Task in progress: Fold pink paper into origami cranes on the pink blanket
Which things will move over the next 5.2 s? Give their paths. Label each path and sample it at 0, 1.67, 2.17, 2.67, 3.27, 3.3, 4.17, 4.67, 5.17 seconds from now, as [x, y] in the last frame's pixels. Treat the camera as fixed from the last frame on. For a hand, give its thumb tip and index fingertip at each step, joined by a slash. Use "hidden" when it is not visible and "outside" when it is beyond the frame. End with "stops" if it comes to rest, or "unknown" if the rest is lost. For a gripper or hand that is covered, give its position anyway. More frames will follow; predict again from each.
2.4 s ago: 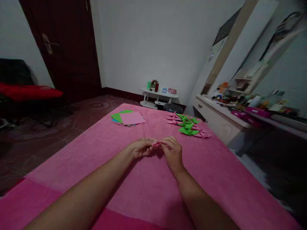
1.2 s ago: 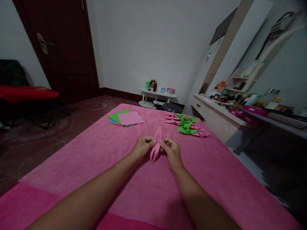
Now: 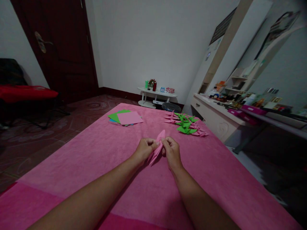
partly folded pink paper crane: [158, 147] [162, 149] [162, 152] [158, 146] [157, 146] [157, 146] [156, 151] [156, 153] [154, 157]
left hand: [163, 143]/[161, 148] [165, 145]/[161, 151] [165, 149]/[157, 154] [161, 142]/[159, 148] [159, 142]/[158, 144] [159, 142]/[158, 144] [158, 139]/[153, 144] [158, 142]/[150, 145] [156, 139]/[147, 148]
right hand: [163, 139]/[165, 147] [164, 140]/[164, 143] [168, 138]/[164, 140] [165, 137]/[162, 142] [160, 140]/[161, 145] [160, 140]/[161, 145] [158, 143]/[159, 147] [156, 146]/[157, 148] [154, 150]/[156, 152]

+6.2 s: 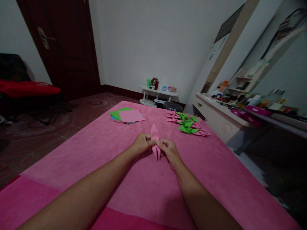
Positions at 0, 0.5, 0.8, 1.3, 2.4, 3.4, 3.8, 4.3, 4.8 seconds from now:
partly folded pink paper crane: [155, 141] [154, 138] [153, 135] [151, 134] [152, 132] [149, 136] [148, 135] [140, 129] [152, 135]
left hand: [160, 140]/[152, 145] [158, 138]/[150, 143] [158, 137]/[150, 142] [158, 138]/[151, 140] [159, 137]/[152, 142] [153, 134]/[148, 140] [152, 134]/[148, 139] [145, 127]/[140, 134] [153, 131]/[151, 141]

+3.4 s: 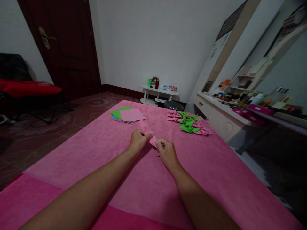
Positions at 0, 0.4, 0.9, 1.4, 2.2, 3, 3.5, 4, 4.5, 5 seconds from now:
partly folded pink paper crane: [150, 135] [149, 134] [141, 128] [153, 134] [152, 136] [151, 132] [161, 134] [167, 137] [160, 147] [164, 149]
left hand: [154, 133]/[149, 139] [153, 133]/[149, 138] [145, 126]/[141, 133] [154, 130]/[152, 140] [153, 130]/[153, 139] [154, 131]/[153, 134] [160, 134]/[160, 140] [167, 144]/[162, 146] [161, 135]/[159, 136] [164, 135]/[164, 136]
right hand: [157, 142]/[156, 147] [156, 141]/[157, 147] [158, 141]/[157, 148] [162, 138]/[158, 145] [157, 145]/[157, 139] [164, 137]/[166, 133] [165, 136]/[164, 138] unknown

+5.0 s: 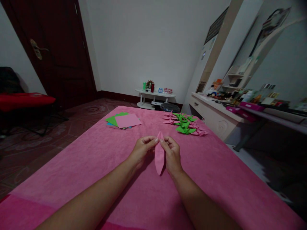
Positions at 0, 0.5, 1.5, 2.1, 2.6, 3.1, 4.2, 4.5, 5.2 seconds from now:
partly folded pink paper crane: [160, 154] [161, 154] [158, 157] [156, 159] [154, 161] [154, 161] [155, 163] [156, 162] [158, 161]
left hand: [159, 140]/[159, 140] [157, 140]/[159, 143] [157, 141]/[157, 141] [157, 141]/[156, 143] [157, 144]/[155, 146] [157, 142]/[156, 144] [157, 144]/[159, 145] [159, 143]/[159, 147] [163, 144]/[164, 144]

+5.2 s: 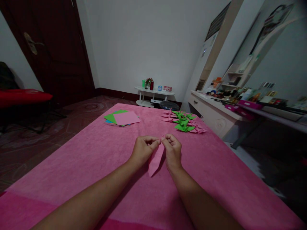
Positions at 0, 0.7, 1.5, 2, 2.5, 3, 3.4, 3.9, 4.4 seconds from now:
partly folded pink paper crane: [157, 158] [157, 158] [156, 150] [157, 147] [156, 148] [154, 150] [151, 150] [154, 150] [154, 151]
left hand: [162, 142]/[163, 142] [162, 141]/[162, 144] [156, 136]/[156, 136] [155, 137]/[154, 139] [155, 137]/[153, 139] [150, 135]/[149, 139] [145, 131]/[144, 140] [157, 139]/[155, 140] [154, 136]/[151, 140]
right hand: [162, 138]/[163, 139] [163, 137]/[163, 140] [158, 137]/[157, 139] [155, 139]/[157, 144] [154, 141]/[154, 143] [151, 143]/[151, 145] [148, 145]/[150, 147] [153, 143]/[152, 145] [152, 142]/[151, 145]

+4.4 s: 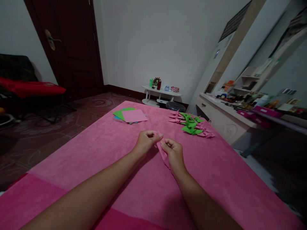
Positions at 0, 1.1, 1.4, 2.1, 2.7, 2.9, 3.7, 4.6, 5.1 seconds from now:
partly folded pink paper crane: [163, 150] [159, 154] [165, 148] [163, 144] stops
left hand: [164, 136]/[160, 140] [157, 131]/[155, 139] [165, 138]/[161, 135] [168, 142]/[165, 145] [169, 140]/[165, 145] unknown
right hand: [161, 142]/[159, 144] [159, 143]/[156, 146] [165, 140]/[163, 142] [166, 138]/[167, 143] [166, 139]/[166, 144] [165, 138]/[165, 143] [168, 137]/[165, 140] [170, 135]/[170, 139] [171, 136]/[169, 134]

